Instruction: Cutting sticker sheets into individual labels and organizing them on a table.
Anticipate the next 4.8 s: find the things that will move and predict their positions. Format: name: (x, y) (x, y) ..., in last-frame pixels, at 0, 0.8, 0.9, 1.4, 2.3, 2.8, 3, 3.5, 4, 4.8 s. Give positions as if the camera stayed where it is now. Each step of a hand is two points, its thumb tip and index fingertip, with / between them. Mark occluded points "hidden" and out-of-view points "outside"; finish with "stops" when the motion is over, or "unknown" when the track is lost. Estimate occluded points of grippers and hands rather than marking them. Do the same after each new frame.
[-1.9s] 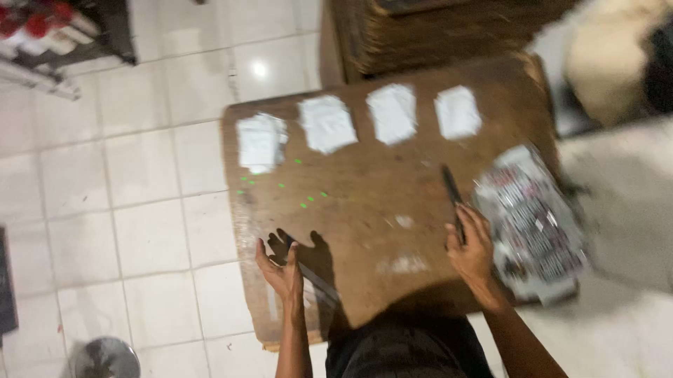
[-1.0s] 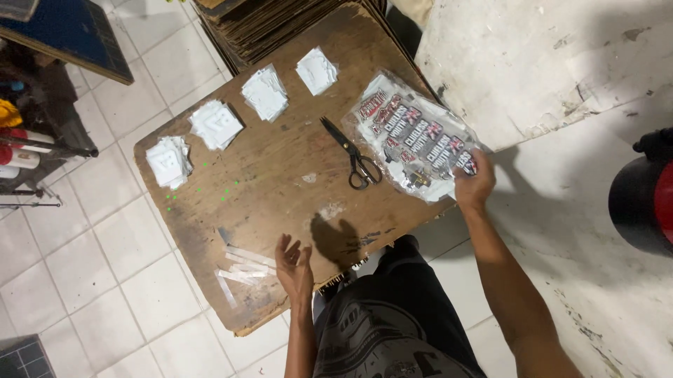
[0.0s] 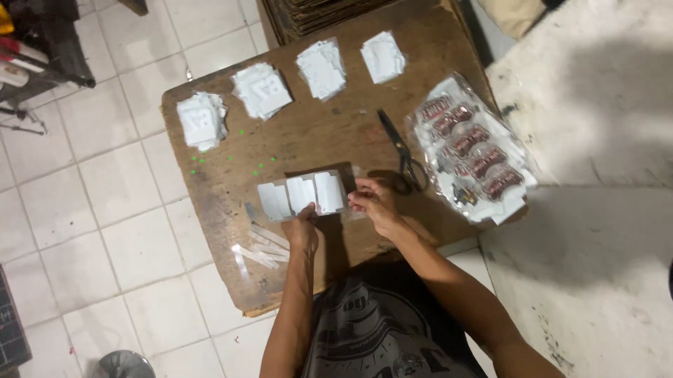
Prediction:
black scissors: (403, 155) (403, 155) (403, 155) (403, 153) (367, 218) (356, 202) (357, 203) (356, 201) (350, 190) (372, 145)
sticker sheet with rectangular labels: (305, 195) (312, 186) (307, 185) (309, 181) (308, 171) (310, 168) (310, 168) (310, 171) (308, 172) (326, 170)
left hand: (314, 195)/(304, 204) (329, 198)/(316, 189) (330, 196)/(313, 187) (330, 189)/(313, 182) (335, 177)/(321, 172) (339, 175)/(324, 172) (340, 176)/(325, 173) (341, 178)/(326, 175) stops
right hand: (350, 196)/(356, 182) (355, 200)/(352, 188) (372, 195)/(373, 184) (405, 188)/(412, 169) (380, 235)/(374, 227) (362, 215)/(364, 209) (365, 221)/(366, 211) (360, 219)/(363, 208) (356, 207)/(359, 196) (363, 171)/(381, 144)

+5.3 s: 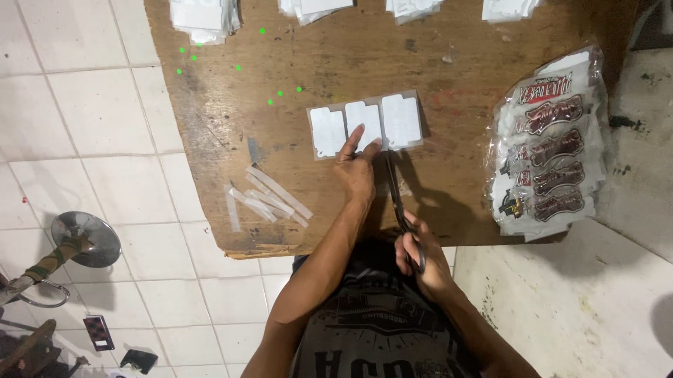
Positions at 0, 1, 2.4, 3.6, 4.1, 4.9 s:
black scissors: (400, 208) (397, 177) (401, 212) (397, 189) (413, 152) (481, 124)
sticker sheet with rectangular labels: (365, 125) (364, 132) (378, 129) (373, 131) (362, 140) (320, 153)
left hand: (380, 141)/(359, 126) (388, 148)/(367, 132) (383, 145)/(361, 129) (385, 148)/(362, 132) (374, 157)/(354, 139) (326, 172)/(311, 158)
right hand: (410, 232)/(402, 214) (398, 201)/(401, 183) (413, 235)/(405, 217) (398, 210)/(400, 192) (407, 172)/(417, 152) (394, 139)/(401, 99)

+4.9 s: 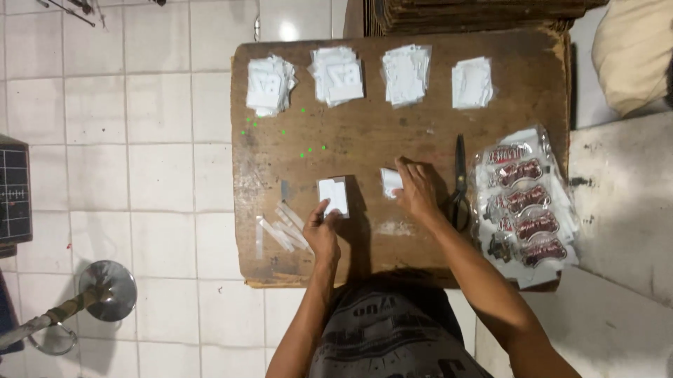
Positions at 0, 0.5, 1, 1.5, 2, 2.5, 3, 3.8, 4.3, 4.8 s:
sticker sheet with rectangular labels: (333, 196) (375, 192) (339, 170) (309, 157) (281, 179) (299, 150) (324, 159) (369, 141) (469, 79) (469, 79)
white cut label: (391, 182) (385, 189) (358, 170) (334, 152) (274, 86) (267, 86) stops
white cut label: hidden hidden hidden (324, 154) (293, 172) (321, 133) (340, 77) stops
white cut label: hidden hidden hidden hidden hidden (319, 169) (337, 167) (403, 76) stops
left hand: (337, 212)/(325, 200) (368, 197)/(367, 193) (340, 180)/(339, 177) (313, 167)/(312, 166) (286, 186)/(286, 186) (301, 161)/(300, 161) (320, 168)/(317, 166) (368, 155)/(360, 141) unknown
right hand: (394, 193)/(398, 161) (374, 212)/(395, 163) (368, 168)/(375, 156) (341, 150)/(349, 137) (283, 79)/(289, 73) (329, 125)/(329, 121) (328, 139)/(331, 129) (381, 144)/(385, 137) (477, 100)/(502, 87) (549, 261)/(561, 258)

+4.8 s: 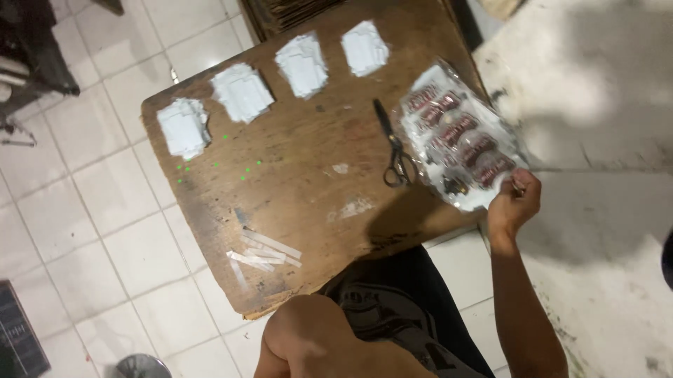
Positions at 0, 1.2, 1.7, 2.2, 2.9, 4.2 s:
black scissors: (393, 147) (393, 147) (393, 147) (394, 142) (350, 143) (326, 140)
sticker sheet with wavy red labels: (466, 142) (351, 200) (318, 202) (312, 205) (269, 165) (303, 199)
left hand: outside (349, 205)/(335, 193) (303, 206)/(282, 209) (302, 222)/(267, 220) (278, 190)/(251, 180) (283, 192)/(290, 183)
right hand: (504, 179)/(512, 171) (367, 238)/(383, 196) (383, 205)/(390, 186) (394, 177)/(403, 147) (336, 187)/(357, 146) (327, 175)/(339, 134)

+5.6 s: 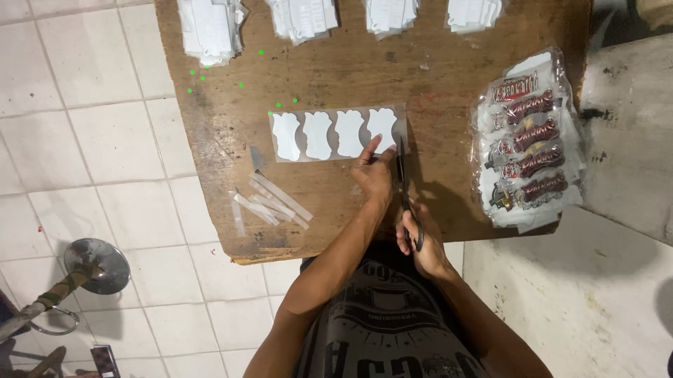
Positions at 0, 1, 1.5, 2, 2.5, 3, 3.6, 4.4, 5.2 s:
black scissors: (405, 197) (406, 178) (417, 163) (387, 170) (355, 112) (320, 116) (262, 162) (332, 140) (413, 204)
sticker sheet with wavy red labels: (336, 134) (339, 139) (304, 171) (171, 241) (164, 263) (164, 255) (202, 230) (254, 204) (350, 127)
clear offcut strip: hidden hidden (399, 124) (399, 124) (315, 81) (286, 137) (284, 189) hidden hidden
left hand: (396, 148)/(379, 137) (398, 153)/(382, 141) (315, 204)/(293, 184) (207, 276)/(173, 265) (179, 311)/(136, 305) (223, 223)/(172, 235) (263, 208)/(210, 216) (326, 217)/(297, 193) (381, 141)/(364, 126)
right hand: (408, 211)/(403, 202) (401, 190)/(404, 183) (404, 185)/(423, 157) (395, 198)/(395, 163) (364, 154)/(372, 115) (335, 150)/(332, 115) (289, 186)/(281, 149) (325, 179)/(341, 135) (422, 220)/(418, 203)

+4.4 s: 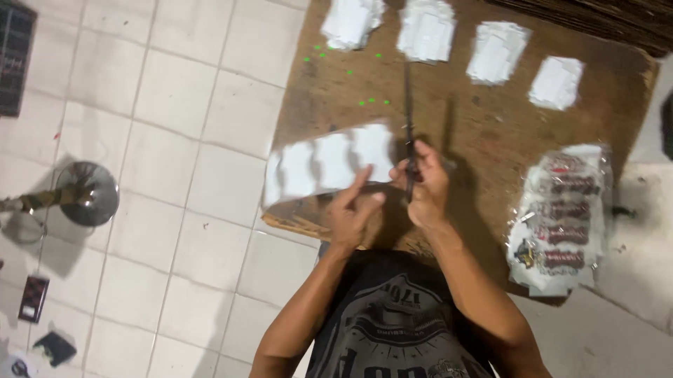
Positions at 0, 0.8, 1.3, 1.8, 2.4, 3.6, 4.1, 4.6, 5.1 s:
black scissors: (409, 142) (445, 229) (439, 207) (436, 209) (436, 201) (473, 153) (449, 226) (440, 209) (438, 206)
sticker sheet with wavy red labels: (329, 163) (412, 146) (413, 146) (408, 150) (409, 150) (416, 152) (422, 150) stops
left hand: (385, 198)/(368, 169) (434, 167)/(423, 150) (437, 165)/(424, 151) (430, 172)/(418, 159) (432, 171)/(420, 157) (438, 169)/(432, 158) (433, 167)/(422, 152) stops
right hand: (388, 171)/(414, 143) (452, 243)/(448, 231) (441, 218)/(437, 213) (434, 222)/(435, 214) (433, 212)/(435, 203) (449, 172)/(480, 154) (454, 238)/(452, 226) (443, 223)/(439, 215) (436, 221)/(438, 211)

